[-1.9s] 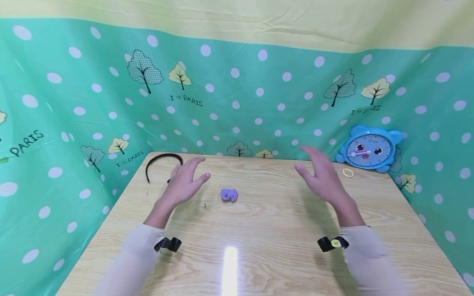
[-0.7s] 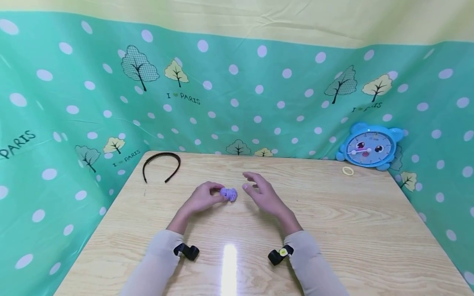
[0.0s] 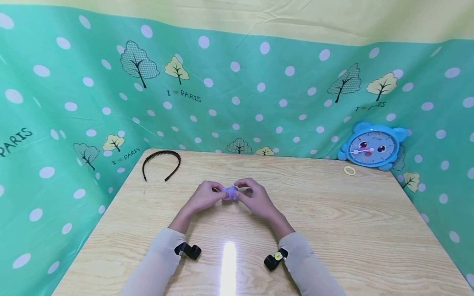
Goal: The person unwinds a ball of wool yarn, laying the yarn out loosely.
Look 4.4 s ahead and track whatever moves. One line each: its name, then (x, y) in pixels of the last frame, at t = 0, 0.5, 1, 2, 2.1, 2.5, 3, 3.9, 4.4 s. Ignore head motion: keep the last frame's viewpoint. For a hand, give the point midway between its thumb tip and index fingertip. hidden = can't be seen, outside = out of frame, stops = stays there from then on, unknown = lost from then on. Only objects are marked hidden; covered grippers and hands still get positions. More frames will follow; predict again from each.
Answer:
purple yarn ball: (231, 193) (239, 189) (240, 190) (242, 189) (242, 189) (242, 189) (245, 191) (243, 182) (240, 182)
left hand: (223, 196) (234, 193) (234, 195) (238, 193) (238, 193) (238, 193) (239, 195) (236, 188) (233, 187)
right hand: (232, 190) (240, 190) (242, 191) (245, 193) (245, 193) (246, 193) (258, 186) (282, 190) (292, 192)

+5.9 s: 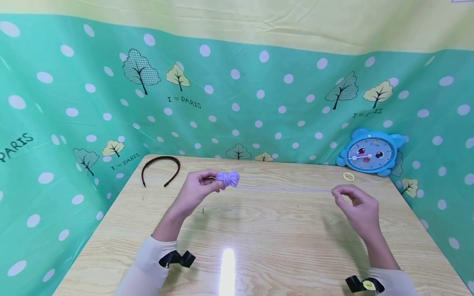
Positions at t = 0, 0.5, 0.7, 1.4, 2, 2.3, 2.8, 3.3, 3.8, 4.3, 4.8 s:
purple yarn ball: (228, 178) (226, 178) (226, 179) (219, 175) (218, 174) (216, 173) (213, 173) (209, 172) (203, 169) (196, 167) (205, 172)
left hand: (220, 182) (217, 181) (218, 182) (210, 179) (209, 178) (207, 176) (204, 176) (200, 175) (195, 172) (189, 170) (197, 175)
right hand: (335, 194) (348, 193) (351, 191) (360, 189) (371, 192) (380, 193) (389, 196) (397, 196) (405, 203) (414, 210) (403, 211)

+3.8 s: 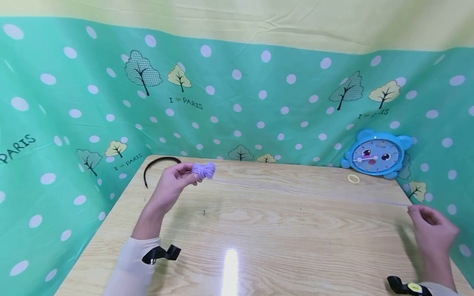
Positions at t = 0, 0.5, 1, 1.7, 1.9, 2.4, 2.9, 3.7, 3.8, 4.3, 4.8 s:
purple yarn ball: (204, 171) (197, 169) (206, 174) (215, 179) stops
left hand: (196, 174) (189, 171) (198, 176) (207, 182) stops
right hand: (412, 208) (422, 214) (411, 215) (403, 217) (403, 207) (348, 185) (303, 181) (246, 190) (241, 192) (225, 197) (229, 197)

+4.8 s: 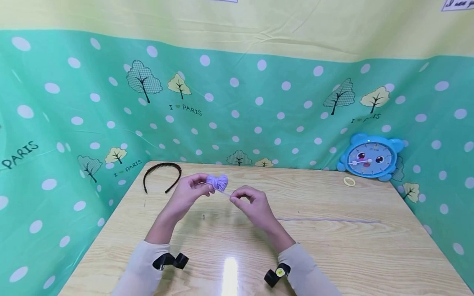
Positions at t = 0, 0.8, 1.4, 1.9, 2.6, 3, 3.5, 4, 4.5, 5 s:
purple yarn ball: (217, 183) (217, 183) (215, 181) (213, 180) (213, 179) (211, 179) (210, 177) (209, 178) stops
left hand: (209, 185) (208, 186) (207, 185) (205, 184) (205, 183) (204, 183) (202, 182) stops
right hand: (228, 199) (263, 178) (283, 177) (301, 173) (322, 172) (331, 178) (342, 179) (358, 175) (367, 173) (386, 173)

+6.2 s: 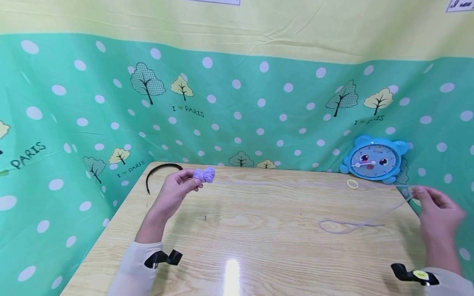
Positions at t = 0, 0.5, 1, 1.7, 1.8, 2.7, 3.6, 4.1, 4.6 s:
purple yarn ball: (204, 174) (200, 173) (204, 176) (213, 181) (213, 181) (212, 180) (213, 179) (214, 180) hidden
left hand: (197, 180) (193, 178) (197, 181) (206, 185) stops

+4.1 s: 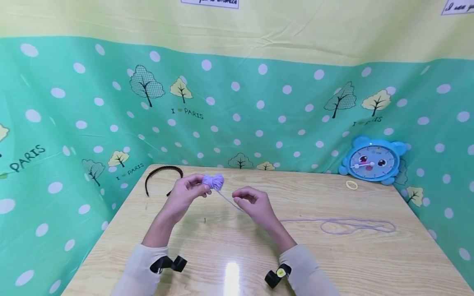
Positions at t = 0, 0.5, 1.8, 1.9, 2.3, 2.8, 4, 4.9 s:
right hand: (231, 198) (226, 205) (264, 182) (266, 182) (279, 181) (294, 179) (327, 175) (347, 172)

